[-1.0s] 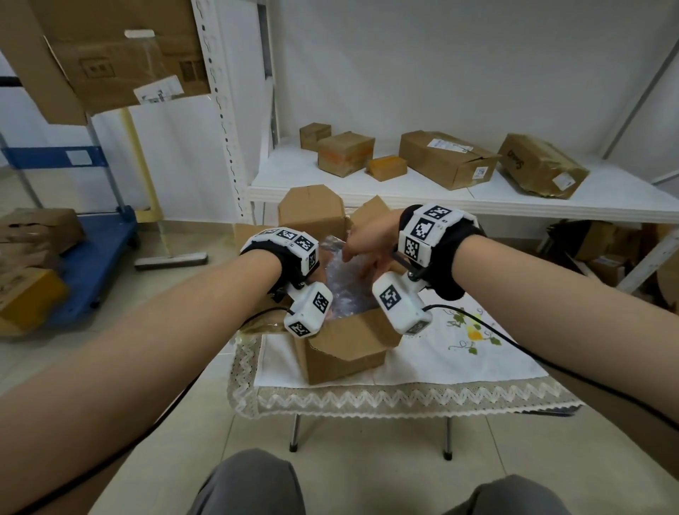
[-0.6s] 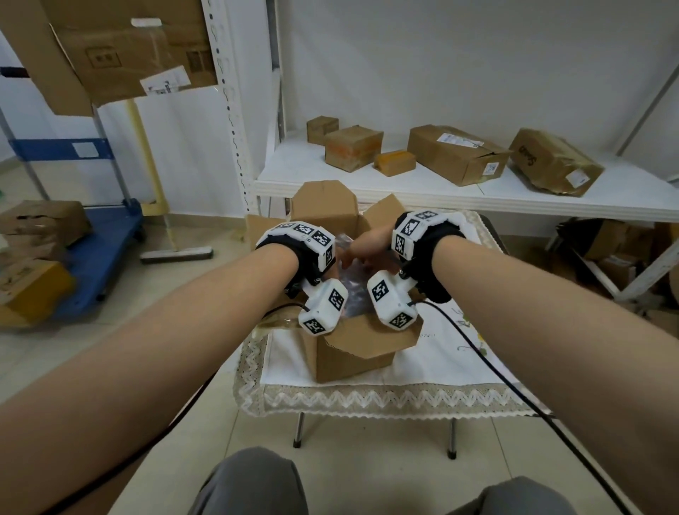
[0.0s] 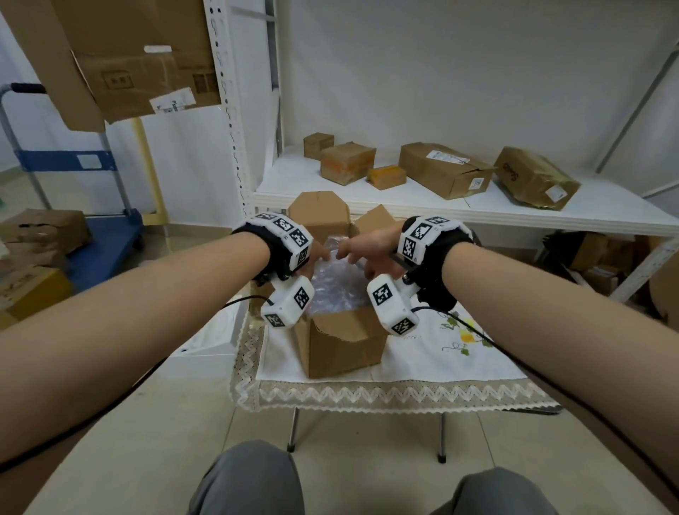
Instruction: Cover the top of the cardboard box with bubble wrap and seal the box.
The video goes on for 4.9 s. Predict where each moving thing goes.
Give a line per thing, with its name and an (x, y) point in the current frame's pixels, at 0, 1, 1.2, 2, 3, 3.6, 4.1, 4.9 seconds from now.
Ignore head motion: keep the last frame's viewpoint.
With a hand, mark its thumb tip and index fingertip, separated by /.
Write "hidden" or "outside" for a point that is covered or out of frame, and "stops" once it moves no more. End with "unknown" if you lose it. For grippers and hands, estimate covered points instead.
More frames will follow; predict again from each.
brown cardboard box with flaps: (342, 314) (342, 314) (342, 314) (369, 307) (386, 325) (385, 321) (383, 316) (380, 315)
clear bubble wrap: (339, 282) (348, 280) (425, 299) stops
left hand: (308, 269)/(318, 245) (302, 284)/(312, 260) (305, 248)/(297, 221) (305, 235)/(294, 222) (391, 328)/(369, 314) (373, 299)/(360, 285) unknown
right hand: (336, 256)/(354, 263) (344, 271)/(360, 275) (364, 235)/(364, 241) (434, 255)/(440, 254) (430, 270)/(415, 265) (385, 309)/(386, 301) (383, 328)/(380, 310) (383, 325)/(384, 308)

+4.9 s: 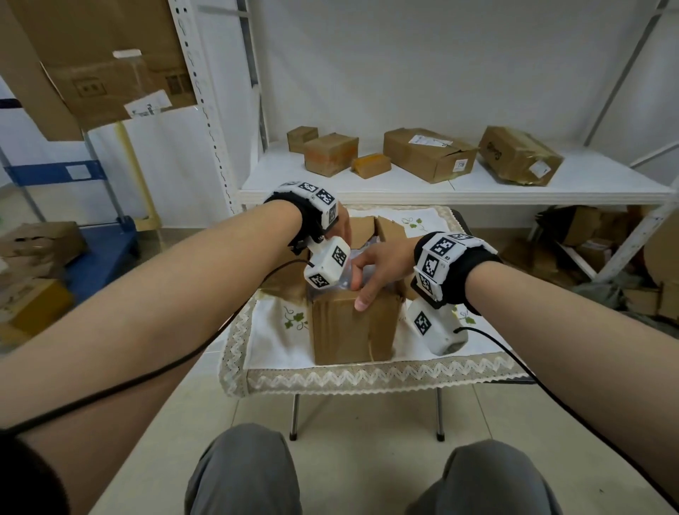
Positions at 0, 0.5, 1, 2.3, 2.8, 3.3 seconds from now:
left hand: (340, 246)/(342, 240) (334, 266)/(342, 252) (331, 265)/(333, 248) (346, 271)/(323, 258) (326, 275)/(320, 262) (344, 248)/(334, 227)
right hand: (356, 306)/(358, 290) (376, 245)/(379, 239) (378, 239)/(373, 235) (358, 279)/(360, 255) (353, 277)/(358, 256) (358, 256)/(356, 240)

